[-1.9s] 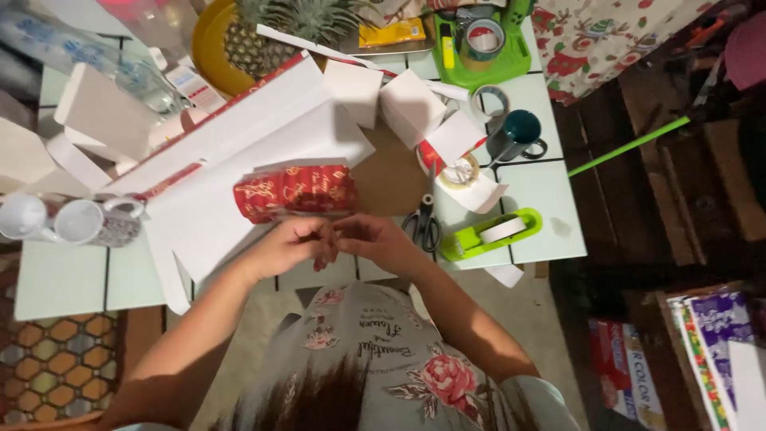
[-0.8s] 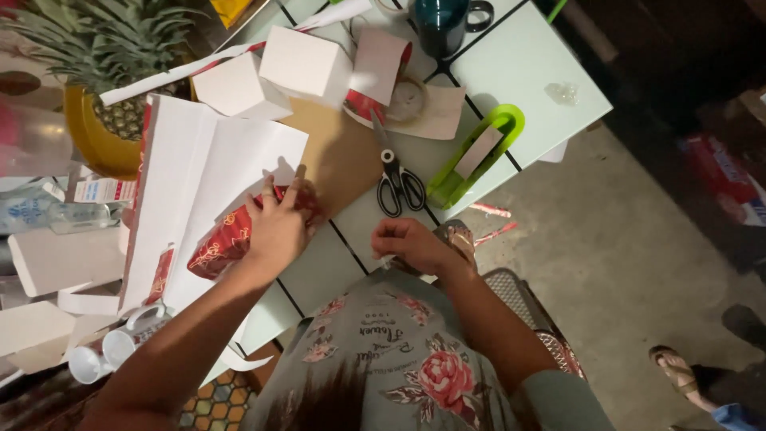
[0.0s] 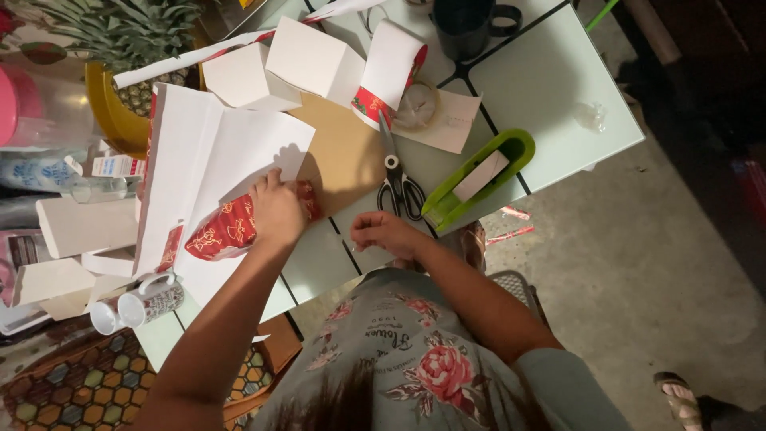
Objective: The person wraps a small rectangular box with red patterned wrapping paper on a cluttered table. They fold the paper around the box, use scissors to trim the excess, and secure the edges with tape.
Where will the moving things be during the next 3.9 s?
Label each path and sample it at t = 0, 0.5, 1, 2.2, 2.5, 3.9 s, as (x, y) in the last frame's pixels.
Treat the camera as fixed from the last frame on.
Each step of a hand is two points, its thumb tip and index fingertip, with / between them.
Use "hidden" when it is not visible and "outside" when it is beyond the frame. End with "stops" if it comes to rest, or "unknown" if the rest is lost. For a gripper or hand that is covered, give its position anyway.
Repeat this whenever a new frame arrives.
box wrapped in red patterned paper: (249, 223) (249, 222) (243, 226) (313, 250) (295, 243) (279, 203)
left hand: (300, 205)/(293, 191) (293, 215)/(303, 211) (277, 246)/(290, 215) (291, 210)/(300, 201) (294, 202)/(307, 198) (307, 200)/(308, 206)
right hand: (352, 235)/(354, 236) (348, 219)/(350, 219) (353, 217)/(356, 220) (332, 168)/(338, 176) (337, 169)/(343, 175) (348, 179)/(347, 181)

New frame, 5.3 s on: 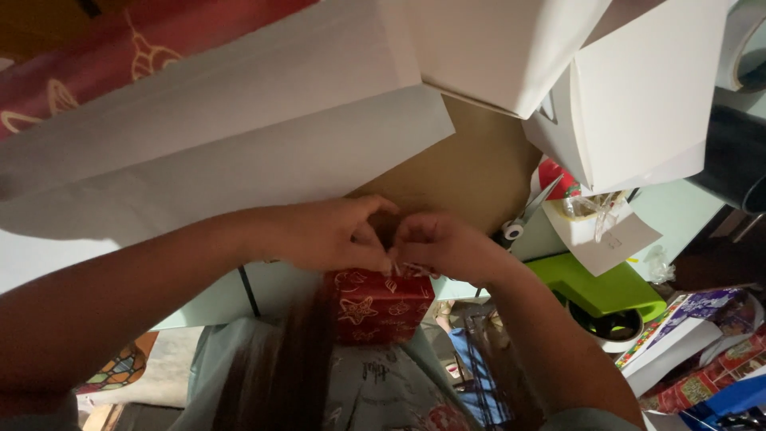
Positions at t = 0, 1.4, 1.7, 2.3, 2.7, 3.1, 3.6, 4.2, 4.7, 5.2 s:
left hand: (389, 265)/(396, 214) (376, 258)/(381, 212) (374, 257)/(381, 215) (367, 252)/(372, 209) (364, 238)/(365, 216) (347, 290)/(349, 246) (349, 312)/(354, 254) (359, 311)/(390, 271) (364, 318)/(406, 268) (391, 279)/(426, 232)
right hand: (397, 250)/(395, 254) (385, 252)/(384, 255) (383, 256)/(381, 257) (377, 257)/(384, 255) (373, 259)/(377, 255) (373, 258)/(375, 248) (377, 257)/(377, 251) (395, 253)/(390, 252) (418, 231)/(406, 242) (430, 239)/(415, 236)

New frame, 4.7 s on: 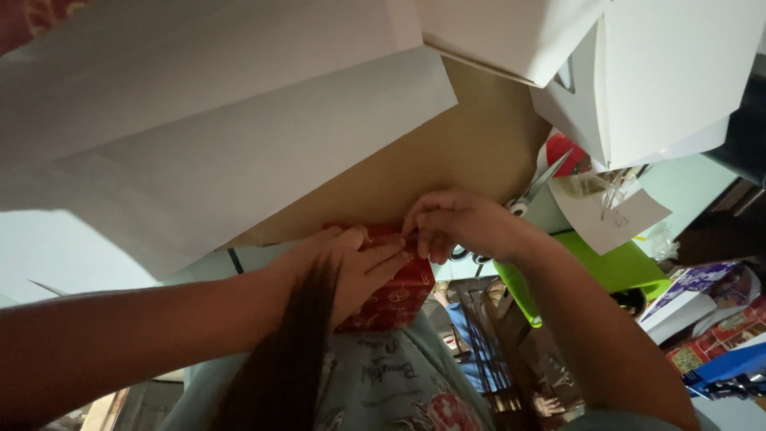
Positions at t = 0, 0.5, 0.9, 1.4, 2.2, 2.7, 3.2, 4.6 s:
black-handled scissors: (521, 206) (521, 206) (521, 206) (521, 206) (493, 237) (448, 333) (461, 322) (476, 227)
left hand: (365, 306)/(407, 254) (392, 268)/(429, 217) (407, 242)/(444, 210) (419, 242)/(452, 219) (426, 244)/(433, 251) (411, 236)/(426, 262) (396, 237)/(428, 260) (366, 318)/(345, 268)
right hand: (419, 217)/(407, 228) (432, 225)/(416, 221) (449, 239)/(436, 198) (455, 256)/(460, 207) (460, 290)/(496, 258) (463, 413)/(476, 371) (480, 394)/(475, 337) (402, 285)/(389, 267)

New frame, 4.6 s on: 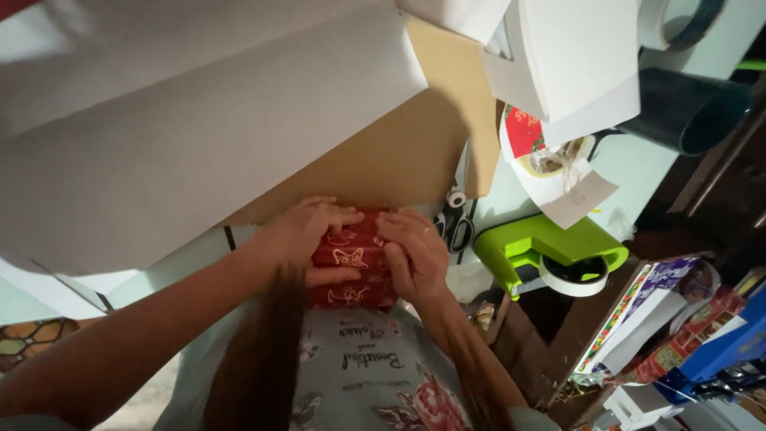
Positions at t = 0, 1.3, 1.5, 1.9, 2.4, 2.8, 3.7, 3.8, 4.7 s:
box wrapped in red patterned paper: (354, 259) (363, 352) (379, 374) (373, 355) (380, 363) (365, 391) (380, 397) stops
left hand: (357, 283)/(337, 239) (370, 379)/(318, 322) outside/(342, 408) (328, 406)/(317, 376) (353, 355)/(365, 332) (354, 382)/(345, 341) (246, 234)/(245, 215) (255, 208)/(250, 195) (238, 212)/(225, 183)
right hand: (388, 242)/(377, 229) (465, 268)/(393, 263) (448, 304)/(411, 276) (419, 311)/(414, 286) (392, 360)/(446, 328) (406, 371)/(469, 344) (429, 298)/(441, 286) (431, 292)/(439, 277) (438, 300)/(441, 276)

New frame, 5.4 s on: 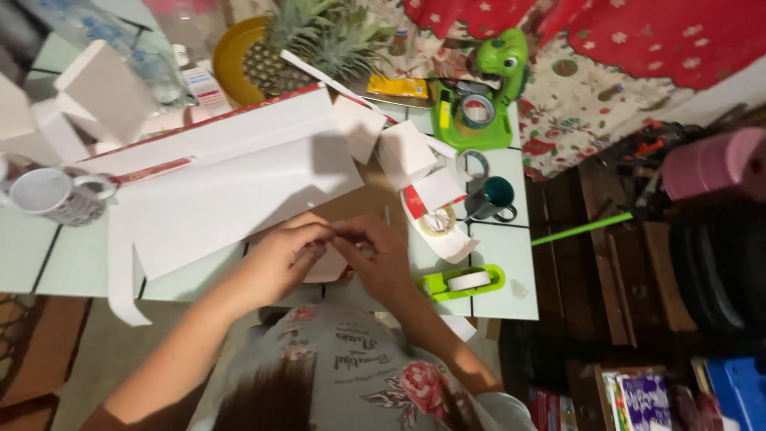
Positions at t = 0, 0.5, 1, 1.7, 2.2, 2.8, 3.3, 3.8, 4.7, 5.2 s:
box wrapped in red patterned paper: (323, 261) (323, 261) (323, 261) (312, 244) (315, 247) (308, 249) (302, 265) (286, 261) (274, 263) (272, 263)
left hand: (324, 246)/(334, 246) (289, 218)/(303, 205) (297, 248)/(283, 218) (342, 272)/(342, 265) (290, 218)/(281, 217) (292, 241)/(282, 234) (293, 213)/(296, 200) (302, 282)/(251, 246) (244, 268)/(234, 267) (254, 291)/(240, 261)
right hand: (332, 239)/(336, 227) (493, 289)/(493, 275) (501, 279)/(518, 275) (332, 270)/(354, 224) (331, 274)/(354, 228) (318, 284)/(322, 242) (327, 283)/(330, 263) (292, 285)/(307, 269) (276, 328)/(265, 297) (246, 329)/(267, 281)

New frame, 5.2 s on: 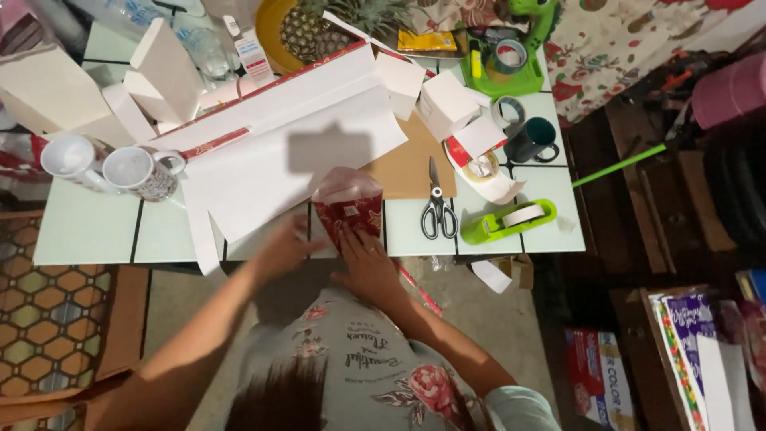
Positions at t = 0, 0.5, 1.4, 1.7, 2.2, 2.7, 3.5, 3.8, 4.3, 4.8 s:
left hand: (336, 238)/(315, 216) (344, 233)/(333, 254) (335, 245)/(334, 233) (332, 240)/(324, 222) (369, 250)/(371, 225) (380, 232)/(366, 204) (378, 232)/(366, 202) (374, 248)/(363, 208) (378, 255)/(364, 204) (379, 259)/(362, 207)
right hand: (330, 276)/(340, 232) (336, 267)/(337, 233) (326, 266)/(324, 213) (327, 269)/(324, 214) (367, 242)/(336, 201) (383, 233)/(379, 216) (371, 228)/(370, 205) (372, 219)/(365, 201) (375, 216)/(371, 193) (369, 199)/(368, 180)

